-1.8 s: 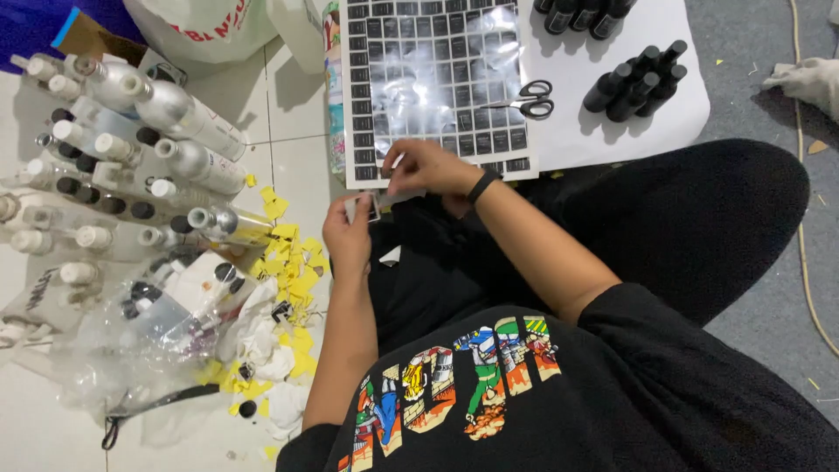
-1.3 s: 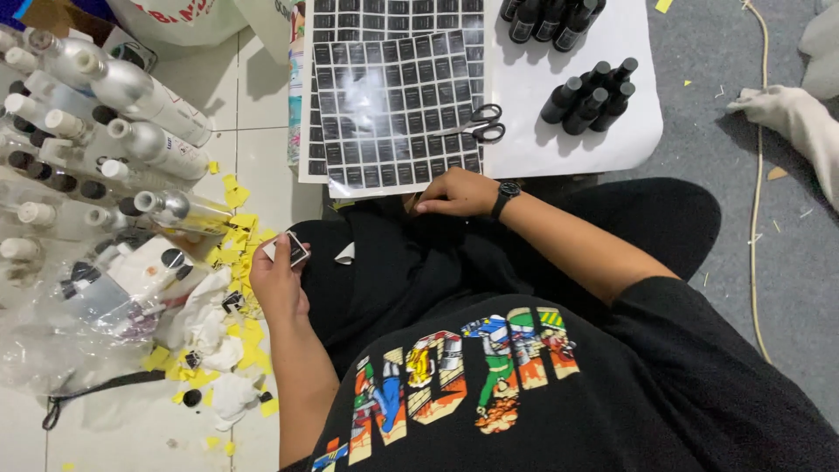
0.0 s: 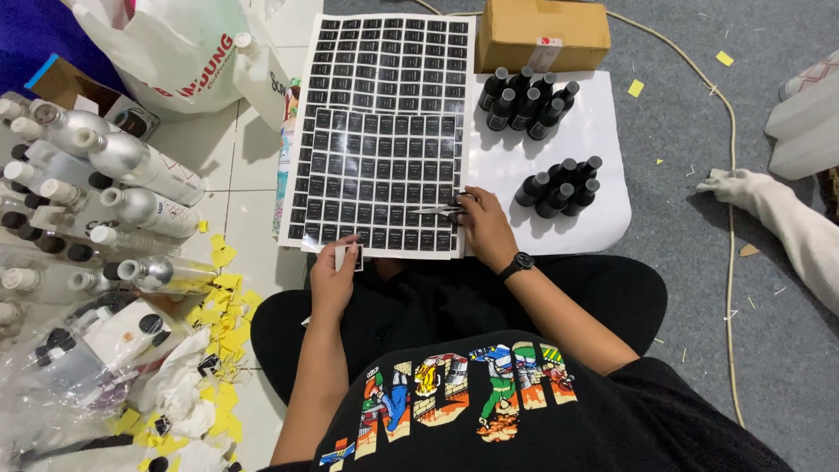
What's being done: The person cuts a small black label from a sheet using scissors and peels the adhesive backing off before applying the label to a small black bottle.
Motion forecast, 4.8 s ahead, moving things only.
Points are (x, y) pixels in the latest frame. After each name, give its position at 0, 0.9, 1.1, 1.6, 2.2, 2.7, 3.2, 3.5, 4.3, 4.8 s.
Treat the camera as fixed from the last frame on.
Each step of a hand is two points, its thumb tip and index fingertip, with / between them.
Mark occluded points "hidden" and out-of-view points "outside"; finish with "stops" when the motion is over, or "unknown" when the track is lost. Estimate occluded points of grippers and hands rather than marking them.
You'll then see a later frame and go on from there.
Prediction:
black-handled scissors: (447, 210) (451, 215) (453, 215) (492, 180) (494, 186) (489, 186) (485, 195) (493, 189) (498, 180) (488, 183)
small black label with white backing: (349, 257) (329, 230) (336, 207) (422, 186) (430, 185) (433, 186) (438, 195) (448, 190) (441, 189) (429, 186)
left hand: (359, 247)/(358, 251) (337, 220)/(340, 224) (340, 198)/(341, 196) (431, 200)/(419, 180) (430, 197)/(426, 195) (428, 189)/(423, 190) (432, 194)/(430, 199) (434, 191)/(433, 189) (435, 193)/(433, 188) (426, 183)/(422, 177)
right hand: (459, 216)/(457, 197) (463, 221)/(462, 210) (443, 222)/(443, 212) (446, 190)/(467, 174) (449, 196)/(467, 186) (444, 196)/(462, 183) (446, 202)/(462, 192) (453, 196)/(469, 190) (455, 181)/(474, 174) (440, 190)/(460, 181)

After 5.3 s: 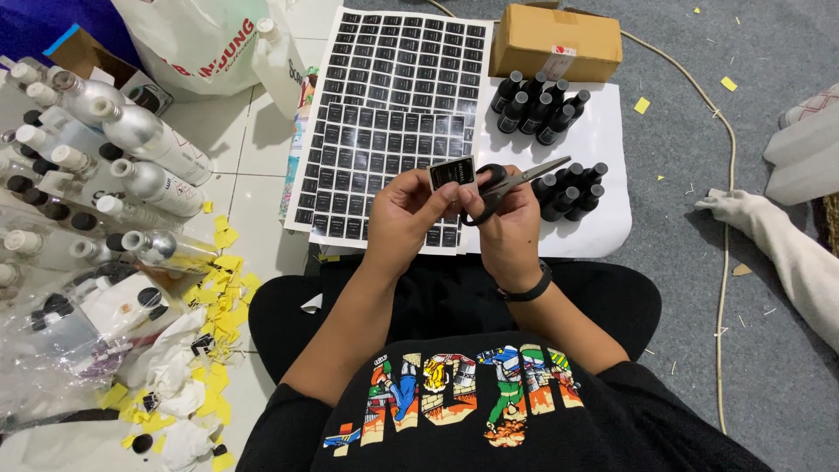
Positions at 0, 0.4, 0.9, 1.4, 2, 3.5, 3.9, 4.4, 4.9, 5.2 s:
black-handled scissors: (507, 185) (470, 203) (454, 232) stops
small black label with white backing: (452, 177) (417, 170) (418, 174) (421, 177) (420, 179) (426, 187) stops
left hand: (455, 189)/(452, 187) (419, 178)/(417, 180) (419, 184)/(415, 191) (421, 185)/(418, 191) (423, 186)/(418, 195) (431, 186)/(435, 198) (431, 186)/(435, 202) stops
right hand: (465, 187)/(482, 180) (445, 241)/(449, 195) (436, 246)/(438, 237) (440, 248)/(442, 239) (445, 252)/(450, 246) (439, 264)/(442, 246) stops

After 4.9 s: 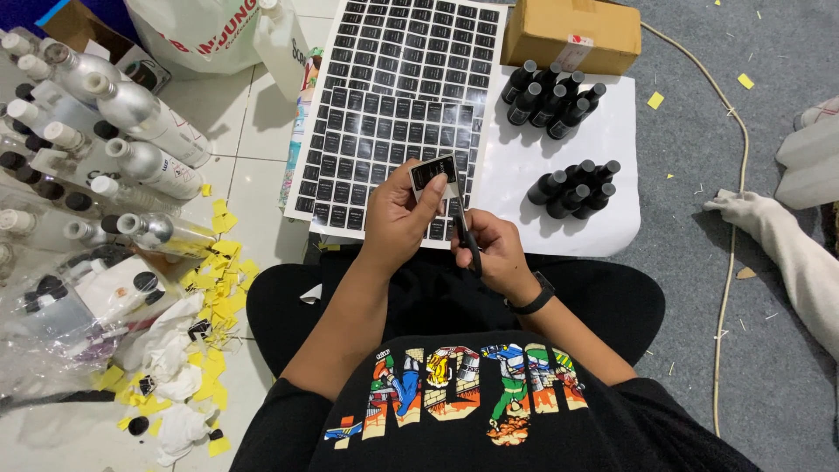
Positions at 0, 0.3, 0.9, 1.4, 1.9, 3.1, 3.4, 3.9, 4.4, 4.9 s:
left hand: (441, 176)/(444, 196) (440, 176)/(443, 195) (441, 179)/(443, 197) (441, 178)/(443, 197) (442, 179)/(444, 197) (449, 184)/(452, 199) stops

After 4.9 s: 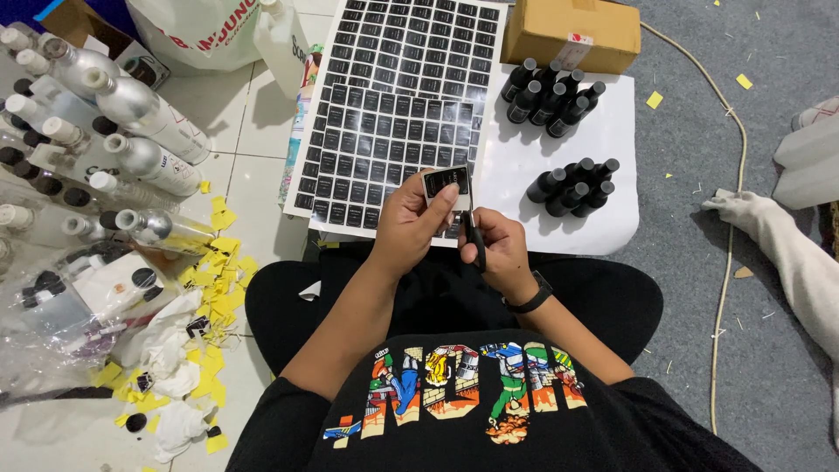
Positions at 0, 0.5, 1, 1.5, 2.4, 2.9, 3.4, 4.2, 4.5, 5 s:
black-handled scissors: (472, 218) (471, 218) (471, 218) (484, 210) (519, 180) (517, 179) (514, 170) (480, 179) (473, 164) (477, 133)
small black label with white backing: (447, 186) (447, 186) (448, 188) (432, 183) (445, 189) (448, 182) (449, 158) (436, 140) (420, 137) (422, 104)
left hand: (451, 188)/(455, 196) (452, 190)/(455, 196) (453, 190)/(456, 198) (444, 182)/(447, 177) (456, 205)/(447, 198) (461, 195)/(458, 186) (465, 167)/(459, 172) (446, 148)/(440, 155) (435, 143)/(432, 152) (440, 113)/(437, 116)
right hand: (457, 250)/(461, 242) (457, 252)/(459, 241) (455, 249)/(461, 244) (471, 236)/(463, 229) (471, 188)/(480, 174) (466, 188)/(478, 175) (464, 186)/(473, 173) (474, 212)/(439, 199) (483, 195)/(439, 188) (489, 164)/(443, 166)

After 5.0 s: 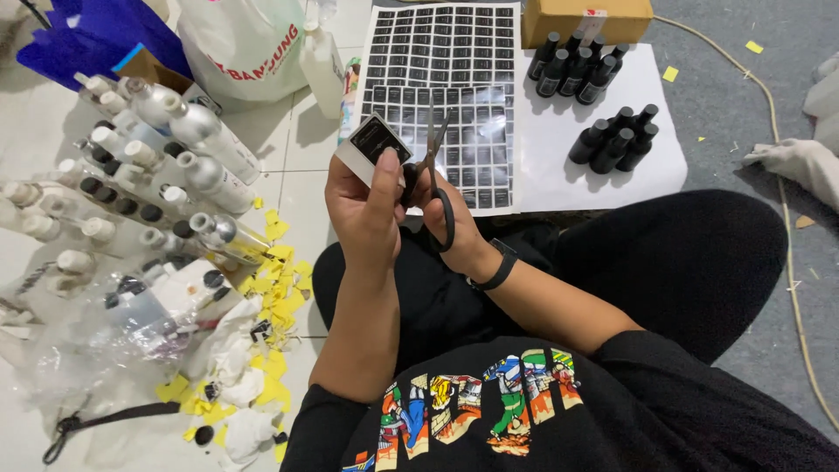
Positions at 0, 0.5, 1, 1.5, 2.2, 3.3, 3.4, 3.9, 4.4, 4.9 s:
black-handled scissors: (430, 170) (410, 190) (420, 248) stops
small black label with white backing: (372, 147) (353, 168) (363, 207) (385, 208) (390, 212) (387, 217) stops
left hand: (390, 154)/(387, 157) (370, 176)/(367, 184) (377, 213)/(372, 227) (397, 217)/(394, 223) (400, 219)/(400, 222) (397, 221)/(402, 231) stops
right hand: (440, 199)/(402, 201) (416, 242)/(385, 223) (416, 306)/(389, 271) (424, 307)/(403, 279) (424, 307)/(407, 281) (416, 302)/(408, 281) stops

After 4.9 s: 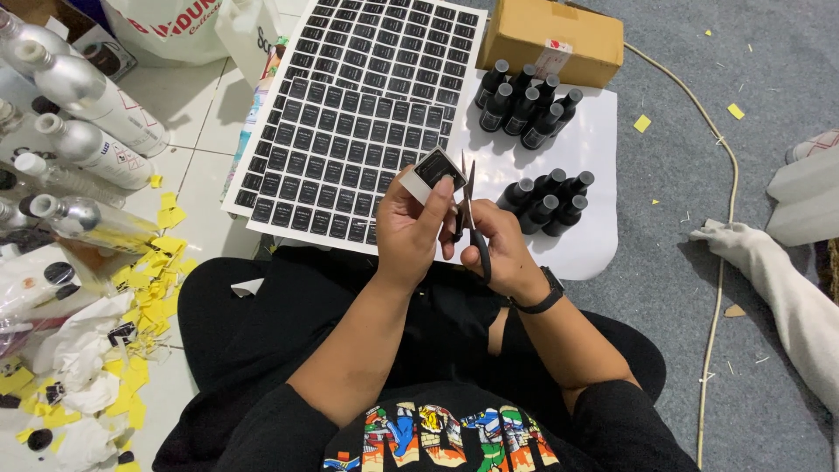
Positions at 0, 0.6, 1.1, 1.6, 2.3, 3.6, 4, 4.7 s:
small black label with white backing: (434, 176) (432, 174) (429, 174) (426, 173) (422, 173) (419, 172) stops
left hand: (448, 181)/(447, 194) (445, 181)/(448, 194) (443, 181)/(445, 189) (441, 180)/(441, 192) (436, 182)/(430, 193) stops

